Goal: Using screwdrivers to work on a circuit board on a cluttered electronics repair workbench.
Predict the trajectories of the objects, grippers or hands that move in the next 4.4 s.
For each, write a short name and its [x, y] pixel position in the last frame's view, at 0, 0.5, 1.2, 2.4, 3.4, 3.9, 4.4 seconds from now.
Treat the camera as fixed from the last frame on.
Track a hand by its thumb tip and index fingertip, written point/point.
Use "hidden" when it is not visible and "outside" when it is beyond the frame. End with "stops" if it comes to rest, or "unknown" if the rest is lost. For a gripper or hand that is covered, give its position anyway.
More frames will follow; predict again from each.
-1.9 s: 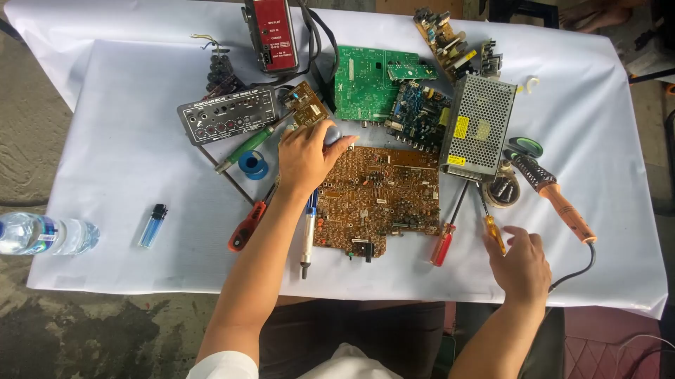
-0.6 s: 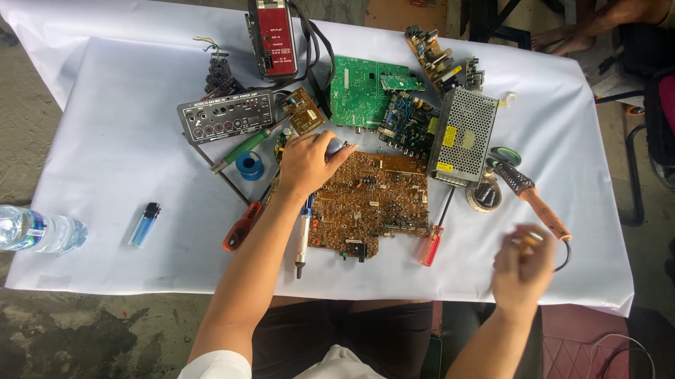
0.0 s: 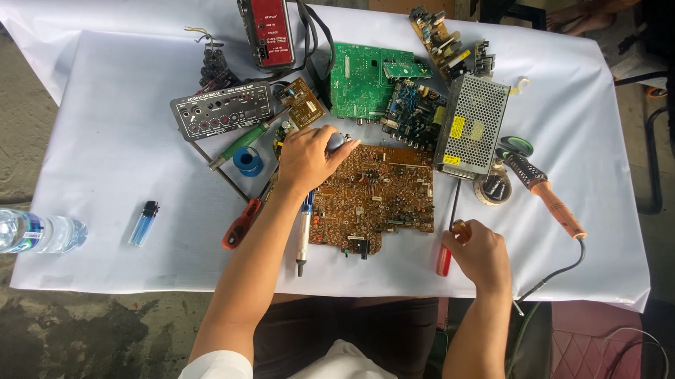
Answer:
yellow-handled screwdriver: [464, 233] [470, 239] [511, 221] [428, 157] [472, 142] [475, 157] [472, 161]
screwdriver with translucent red handle: [449, 236] [461, 239] [482, 239] stops
left hand: [357, 143]/[338, 139] [356, 143]/[338, 139] [356, 140]/[339, 128] [354, 133]/[347, 124] [349, 132]/[338, 125] [353, 134]/[337, 131] [349, 136]/[341, 134]
right hand: [446, 236]/[459, 236] [458, 245]/[468, 236] [510, 201]/[500, 192] [410, 155]/[424, 146] [488, 153]/[480, 140] [472, 148]/[473, 143] [463, 149]/[464, 140]

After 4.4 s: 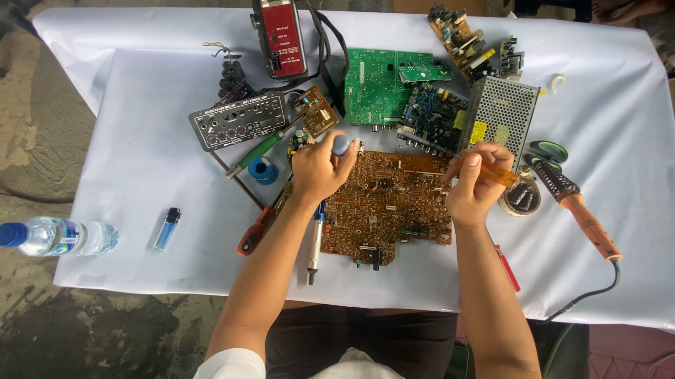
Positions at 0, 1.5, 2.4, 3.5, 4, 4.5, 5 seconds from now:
yellow-handled screwdriver: [487, 171] [438, 164] [442, 164] [445, 163] [442, 163] stops
screwdriver with blue-grey handle end: [340, 145] [356, 155] [356, 155] [355, 156] [359, 159] stops
left hand: [357, 145]/[349, 143] [369, 161]/[365, 151] [370, 161]/[365, 152] [367, 162]/[365, 151] [369, 168]/[367, 156] stops
right hand: [477, 158]/[480, 149] [425, 155]/[437, 157] [427, 155]/[435, 157] [456, 155]/[451, 154] [453, 155]/[448, 156] stops

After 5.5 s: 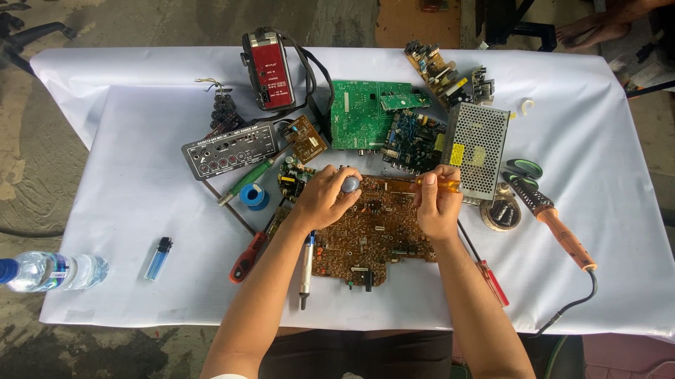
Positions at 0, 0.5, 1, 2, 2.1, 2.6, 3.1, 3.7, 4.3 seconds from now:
yellow-handled screwdriver: [424, 183] [440, 179] [439, 180] [424, 185] [419, 186] [415, 186] [411, 185] stops
screwdriver with blue-grey handle end: [349, 184] [352, 181] [354, 181] [340, 177] stops
left hand: [359, 194]/[358, 181] [372, 203]/[361, 172] [375, 216]/[360, 170] [358, 183]/[351, 172] stops
right hand: [434, 175]/[429, 176] [457, 177]/[450, 173] [455, 178]/[449, 173] [438, 177]/[430, 177] [430, 179]/[423, 178] [427, 179]/[419, 179] [418, 181]/[414, 178] stops

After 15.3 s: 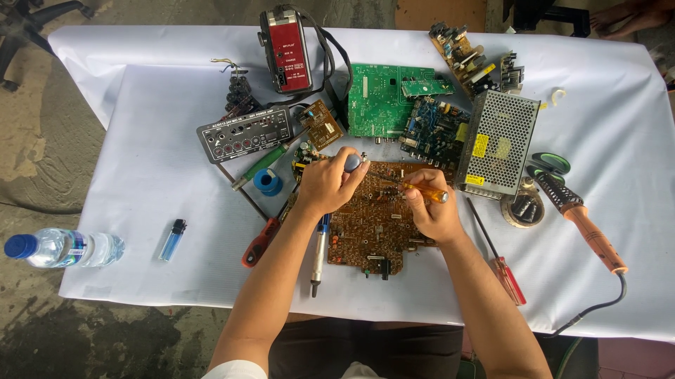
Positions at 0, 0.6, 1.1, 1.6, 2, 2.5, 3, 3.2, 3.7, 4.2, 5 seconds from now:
yellow-handled screwdriver: [410, 186] [410, 187] [411, 187] [431, 182] stops
screwdriver with blue-grey handle end: [352, 162] [352, 163] [354, 164] [364, 173] [365, 175] [366, 176] [365, 175] [363, 171] [362, 170] [364, 174] [364, 176]
left hand: [367, 168]/[359, 163] [367, 167]/[359, 163] [369, 170]/[362, 166] [380, 181]/[375, 172] [381, 183]/[375, 176] [382, 184]/[376, 176] [382, 184]/[376, 176] [379, 179]/[375, 168] [378, 178]/[372, 168] [380, 181]/[375, 173] [380, 183]/[375, 176]
right hand: [412, 183]/[414, 180] [411, 185]/[414, 181] [413, 184]/[415, 181] [441, 173]/[433, 174] [438, 176]/[432, 176] [439, 177]/[433, 176] [438, 177]/[432, 177] [439, 176]/[434, 174] [436, 176]/[432, 175] stops

